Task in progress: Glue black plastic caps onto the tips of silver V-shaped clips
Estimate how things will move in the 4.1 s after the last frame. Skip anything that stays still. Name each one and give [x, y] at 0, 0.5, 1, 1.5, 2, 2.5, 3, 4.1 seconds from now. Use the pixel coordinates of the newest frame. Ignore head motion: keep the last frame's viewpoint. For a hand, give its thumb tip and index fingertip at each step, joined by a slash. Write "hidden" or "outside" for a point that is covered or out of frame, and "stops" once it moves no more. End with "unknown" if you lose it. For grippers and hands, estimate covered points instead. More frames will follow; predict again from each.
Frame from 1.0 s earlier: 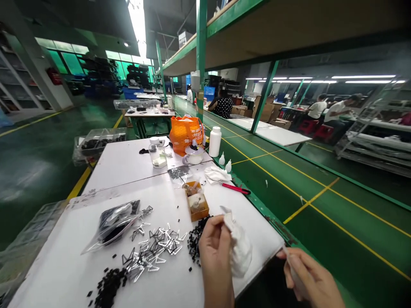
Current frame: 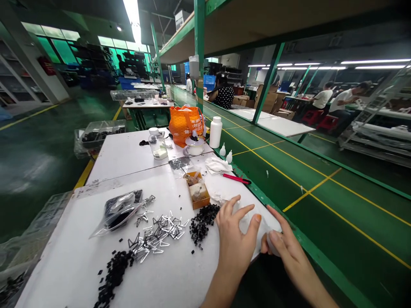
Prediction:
white wiping cloth: [250, 224] [232, 197] stops
small white glue bottle with long nozzle: [273, 243] [231, 236] hidden hidden hidden outside outside outside
red utility knife: [236, 179] [236, 179] [232, 178] [267, 230] [270, 274] [269, 297] [261, 298] [261, 297]
left hand: [254, 214]/[257, 207] [227, 211]/[234, 212] [214, 288]/[227, 276] [245, 306]/[249, 291] [244, 297]/[249, 290] [243, 292]/[247, 289] stops
right hand: [271, 228]/[267, 208] [233, 207]/[229, 198] [228, 178]/[229, 173] [271, 241]/[262, 224] [275, 292]/[271, 282] [271, 307]/[259, 285] [261, 303]/[251, 288] [260, 302]/[250, 286]

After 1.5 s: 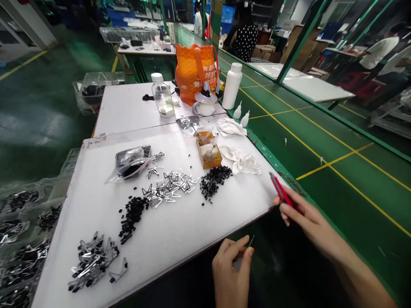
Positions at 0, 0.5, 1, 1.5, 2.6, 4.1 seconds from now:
red utility knife: [281, 192] [273, 227] [270, 243] [263, 243] stops
left hand: [246, 246]/[251, 236] [246, 240]/[250, 235] [245, 236]/[249, 234] stops
right hand: [282, 202]/[272, 186] [274, 240]/[270, 232] [267, 248]/[258, 233] [259, 245]/[250, 234] [259, 245]/[250, 233] [262, 245]/[254, 236]

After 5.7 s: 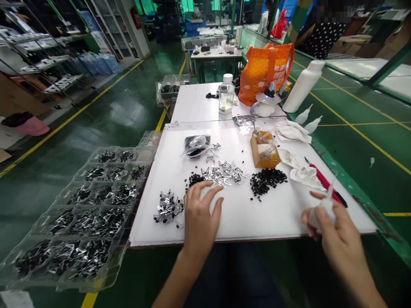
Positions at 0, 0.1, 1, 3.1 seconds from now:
small white glue bottle with long nozzle: [322, 212] [329, 187] [338, 182] [359, 185]
left hand: [220, 198]/[226, 189] [213, 186]/[221, 179] [225, 182]/[229, 181] [222, 219]/[210, 208]
right hand: [313, 207]/[307, 195] [317, 179]/[316, 175] [322, 173]/[327, 170] [343, 173]/[332, 173]

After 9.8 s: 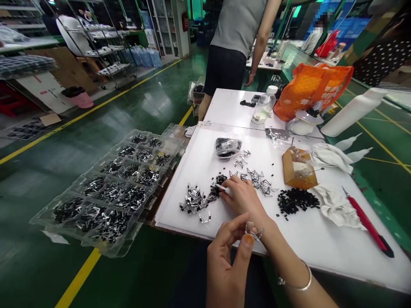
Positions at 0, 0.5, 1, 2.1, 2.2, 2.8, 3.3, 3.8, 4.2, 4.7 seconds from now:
small white glue bottle with long nozzle: [271, 190] [256, 188] [315, 261] [321, 263] [321, 263] [337, 268] [337, 275] [339, 275] stops
silver V-shaped clip: [254, 232] [250, 231] [260, 225] [281, 237] [282, 238] [293, 244] [303, 252] [308, 253] stops
black plastic cap: hidden hidden [314, 241] [310, 244] [310, 244] [312, 248] [303, 257] stops
left hand: [253, 231]/[248, 215] [254, 229]/[245, 216] [261, 225]/[258, 224] [278, 240]/[278, 236] [280, 242]/[280, 236] [291, 250]/[293, 246] [303, 257]/[304, 253] [307, 260]/[310, 255] stops
right hand: [223, 191]/[221, 191] [237, 185]/[238, 187] [318, 237]/[307, 236] [313, 244]/[310, 244] [312, 243]/[310, 241] [310, 245]/[313, 249] [300, 255]/[302, 262] [302, 258]/[307, 265] [302, 257]/[308, 262] [303, 255]/[316, 261]

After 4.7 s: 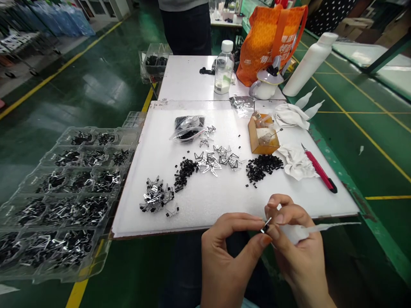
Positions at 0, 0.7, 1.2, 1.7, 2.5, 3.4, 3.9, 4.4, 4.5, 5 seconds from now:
small white glue bottle with long nozzle: [295, 234] [295, 139] [330, 204] [330, 214] [327, 139] [274, 188] [286, 223] [287, 235] [285, 235] [283, 234]
silver V-shaped clip: [266, 226] [239, 222] [238, 223] [239, 221] [233, 227] [236, 229] [236, 223] [238, 217] stops
black plastic cap: [263, 231] [234, 220] [234, 220] [235, 217] [228, 220] [228, 223] [228, 214] stops
black plastic cap: hidden hidden hidden hidden hidden hidden [272, 205] [286, 216] [285, 216] [279, 214]
thin metal needle: hidden [269, 133] [288, 192] [290, 199] [287, 128] hidden hidden hidden hidden hidden
left hand: [267, 233]/[267, 228] [236, 219]/[236, 222] [237, 216]/[236, 217] [235, 216]/[234, 214] [229, 216]/[229, 215] [234, 222]/[228, 218] [233, 214]/[231, 216] [238, 213]/[235, 200] [244, 216]/[235, 199] [249, 218]/[231, 200]
right hand: [264, 226]/[276, 227] [269, 132]/[270, 131] [324, 170]/[313, 176] [332, 183]/[323, 188] [305, 122]/[298, 123] [254, 185]/[254, 188] [270, 204]/[265, 198] [287, 215]/[282, 213] [285, 216]/[281, 213] [278, 211]/[277, 212]

